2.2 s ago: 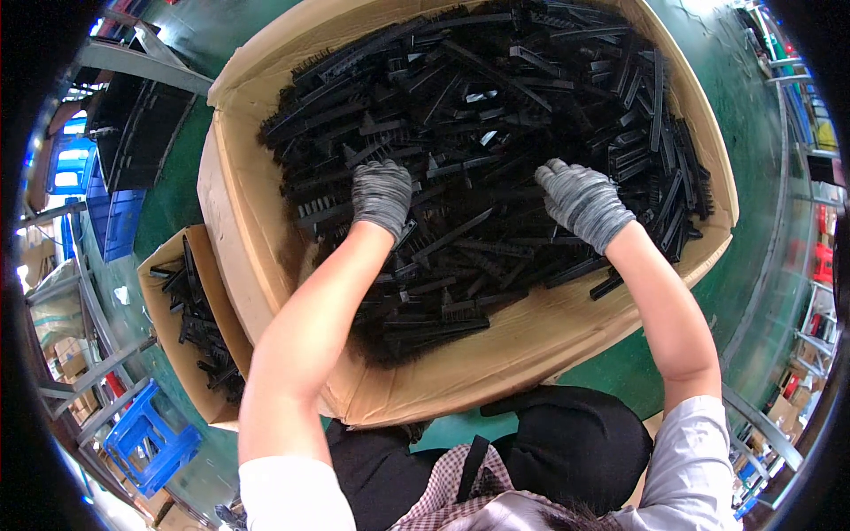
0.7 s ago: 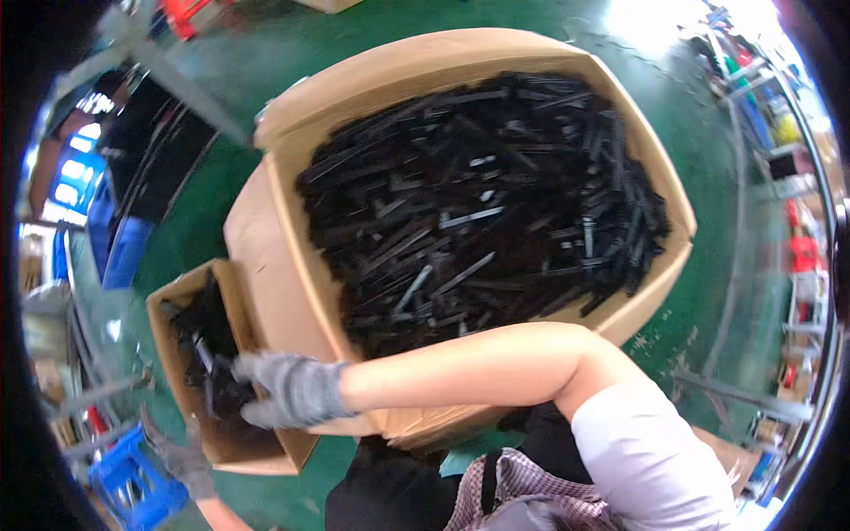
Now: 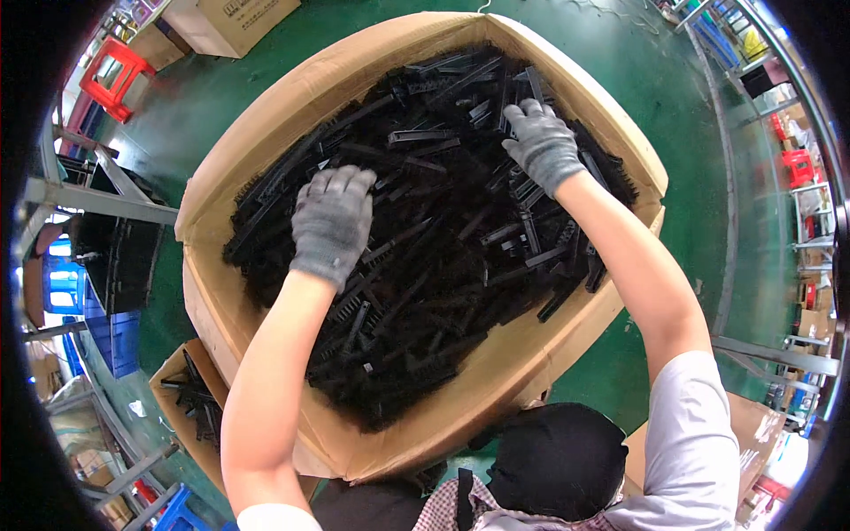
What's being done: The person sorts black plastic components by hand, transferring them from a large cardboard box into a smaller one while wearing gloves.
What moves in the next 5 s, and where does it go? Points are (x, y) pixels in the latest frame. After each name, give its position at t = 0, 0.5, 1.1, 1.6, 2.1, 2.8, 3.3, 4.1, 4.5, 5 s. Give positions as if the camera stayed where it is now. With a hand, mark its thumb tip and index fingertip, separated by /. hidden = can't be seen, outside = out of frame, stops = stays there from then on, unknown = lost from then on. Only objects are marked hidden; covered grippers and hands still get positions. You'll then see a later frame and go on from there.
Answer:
bunch of black plastic comb strips: (422, 138) (427, 137) (431, 127) (445, 142) (285, 234) (304, 185) (317, 157) (186, 491) hidden hidden
bunch of black plastic comb strips: hidden hidden (493, 108) (499, 104) (503, 126) (540, 137) (536, 140) (230, 361) hidden hidden
left hand: (367, 198)/(369, 176) (391, 148)/(387, 133) (410, 144)/(399, 111) (404, 149)/(394, 134) (181, 218)/(198, 206) (410, 146)/(370, 152) (300, 185)/(300, 200) (169, 498)/(170, 497) (200, 491)/(185, 497) (218, 364)/(206, 350)
right hand: (514, 136)/(513, 117) (509, 127)/(490, 115) (512, 92)/(501, 78) (504, 87)/(498, 73) (522, 106)/(512, 88) (601, 132)/(594, 127) (595, 133)/(589, 125) (226, 298)/(222, 278) (240, 411)/(241, 388) (454, 301)/(457, 292)

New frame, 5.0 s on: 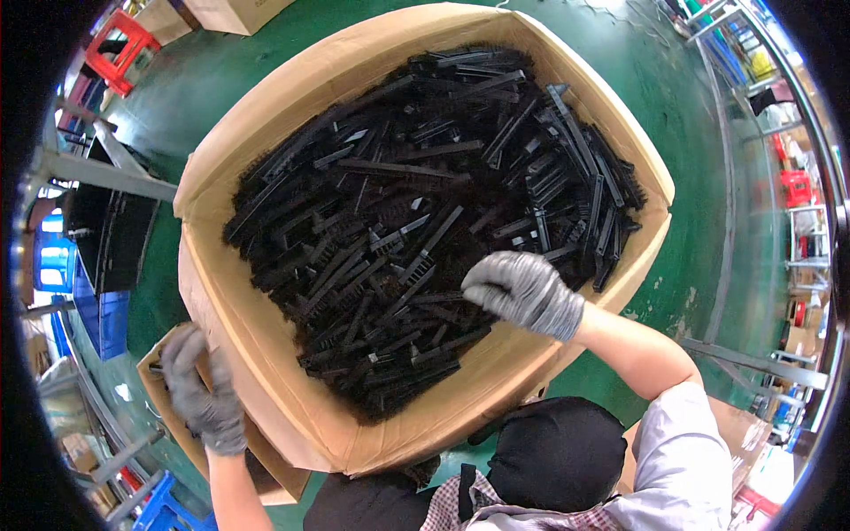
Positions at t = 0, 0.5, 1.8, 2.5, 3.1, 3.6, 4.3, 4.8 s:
bunch of black plastic comb strips: hidden hidden (311, 149) (191, 402) (209, 492) hidden hidden hidden
bunch of black plastic comb strips: hidden hidden hidden hidden hidden hidden (491, 77) (448, 86)
bunch of black plastic comb strips: hidden hidden hidden hidden hidden hidden (560, 130) (548, 143)
left hand: (213, 355)/(201, 339) (364, 180)/(375, 161) (347, 147)/(335, 147) (157, 398)/(167, 384) (192, 485)/(201, 482) (203, 469)/(189, 466) (448, 129)/(473, 85) (494, 103)/(502, 93)
right hand: (470, 294)/(472, 285) (525, 277)/(528, 263) (500, 146)/(494, 142) (483, 166)/(475, 160) (182, 348)/(188, 333) (285, 403)/(289, 390) (604, 145)/(601, 141) (576, 166)/(584, 161)

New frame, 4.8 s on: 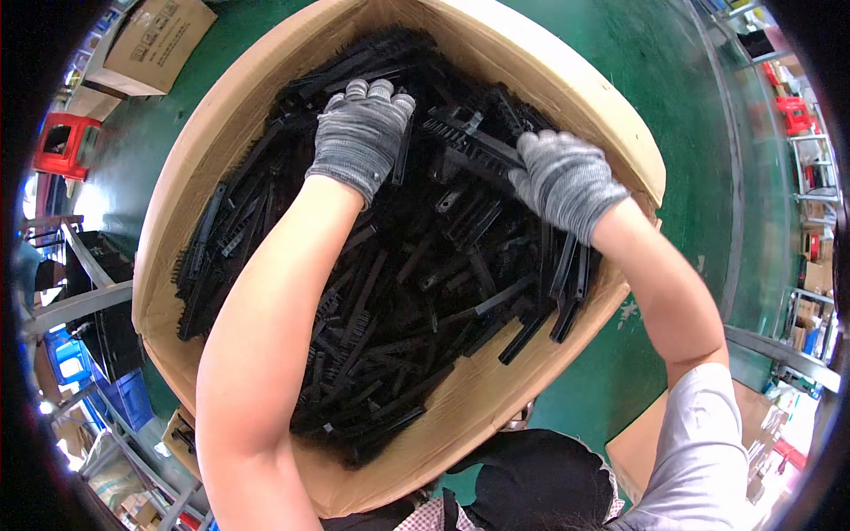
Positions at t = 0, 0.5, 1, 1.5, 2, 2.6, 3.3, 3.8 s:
bunch of black plastic comb strips: (288, 145) (237, 193) (181, 409) (206, 513) hidden hidden hidden hidden
bunch of black plastic comb strips: (478, 146) (485, 140) (397, 221) (237, 471) hidden hidden hidden hidden
left hand: (387, 117)/(398, 96) (195, 197)/(181, 197) (153, 441)/(157, 436) outside (253, 525)/(245, 522) (270, 411)/(265, 399) (472, 240)/(453, 217) (468, 244)/(456, 223)
right hand: (523, 171)/(536, 158) (517, 195)/(532, 174) (433, 262)/(452, 240) (246, 485)/(264, 478) (324, 525)/(326, 509) (451, 348)/(468, 331) (508, 216)/(511, 191) (470, 197)/(457, 192)

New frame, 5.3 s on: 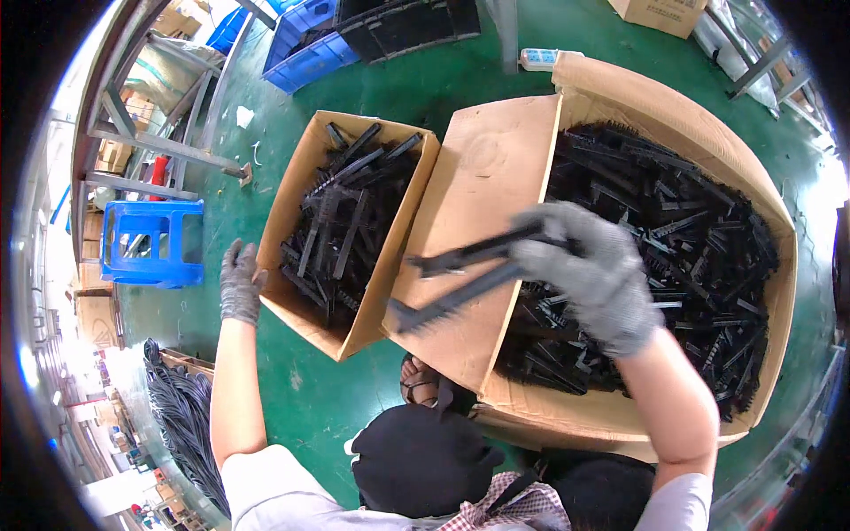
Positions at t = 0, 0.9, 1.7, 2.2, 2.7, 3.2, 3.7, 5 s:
bunch of black plastic comb strips: hidden hidden hidden hidden hidden hidden (644, 335) (298, 280)
left hand: (251, 249)/(242, 239) (570, 256)/(570, 249) (628, 333)/(637, 316) (621, 339)/(624, 322) (645, 321)/(646, 300) (622, 342)/(622, 321) (631, 345)/(634, 322) (301, 274)/(310, 278)
right hand: (526, 255)/(521, 230) (691, 408)/(696, 406) (692, 382)/(698, 369) (747, 390)/(755, 382) (688, 349)/(689, 343) (680, 350)/(678, 346) (728, 372)/(734, 359) (578, 157)/(553, 166)

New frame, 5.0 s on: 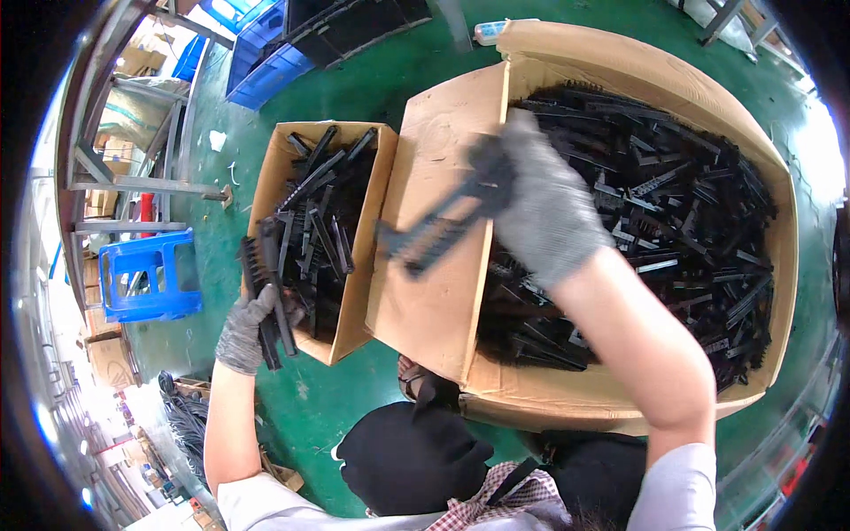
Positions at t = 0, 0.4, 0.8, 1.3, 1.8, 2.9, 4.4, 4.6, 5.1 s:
bunch of black plastic comb strips: hidden hidden hidden hidden hidden hidden (238, 252) (247, 273) hidden
bunch of black plastic comb strips: hidden hidden hidden hidden hidden hidden (642, 261) (527, 206) hidden
left hand: (267, 289)/(280, 291) (271, 299)/(271, 286) (447, 243)/(454, 226) (588, 283)/(587, 278) (634, 261)/(635, 254) (646, 247)/(645, 242) (230, 242)/(218, 233) (232, 261)/(223, 258) (261, 265)/(246, 251)
right hand: (510, 121)/(488, 137) (543, 205)/(540, 201) (688, 340)/(685, 337) (643, 341)/(641, 340) (646, 336)/(646, 331) (695, 300)/(693, 292) (676, 233)/(667, 225) (547, 167)/(538, 164) (442, 293)/(449, 276)

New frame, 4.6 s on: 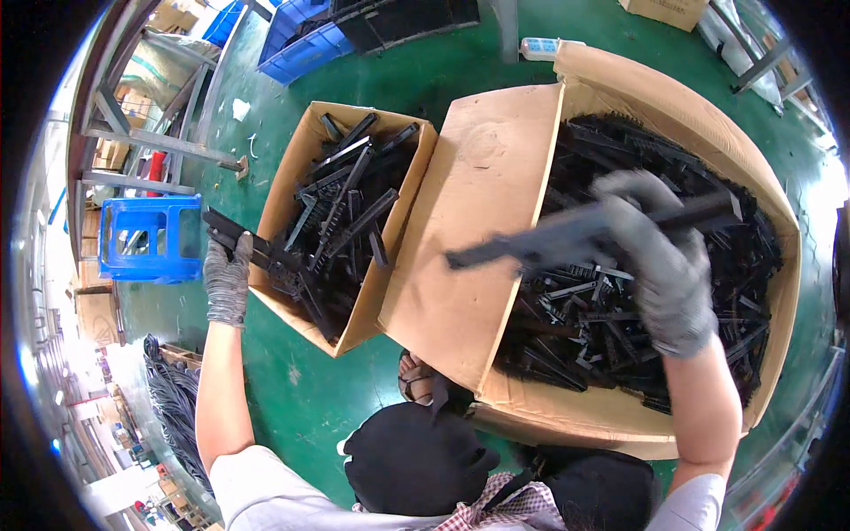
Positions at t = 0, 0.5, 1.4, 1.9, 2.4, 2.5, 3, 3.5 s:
bunch of black plastic comb strips: hidden hidden hidden hidden (689, 193) (696, 199) (515, 161) (232, 245)
bunch of black plastic comb strips: hidden hidden hidden hidden hidden hidden (781, 326) (518, 214)
left hand: (245, 237)/(236, 233) (275, 246)/(261, 229) (686, 213)/(687, 196) (677, 205)/(679, 176) (685, 211)/(678, 180) (693, 219)/(686, 196) (514, 136)/(493, 108) (224, 240)/(214, 232)
right hand: (619, 205)/(604, 198) (474, 303)/(479, 287) (663, 411)/(664, 408) (743, 321)/(746, 306) (724, 307)/(724, 291) (726, 312)/(725, 297) (783, 331)/(789, 321) (529, 212)/(521, 207)

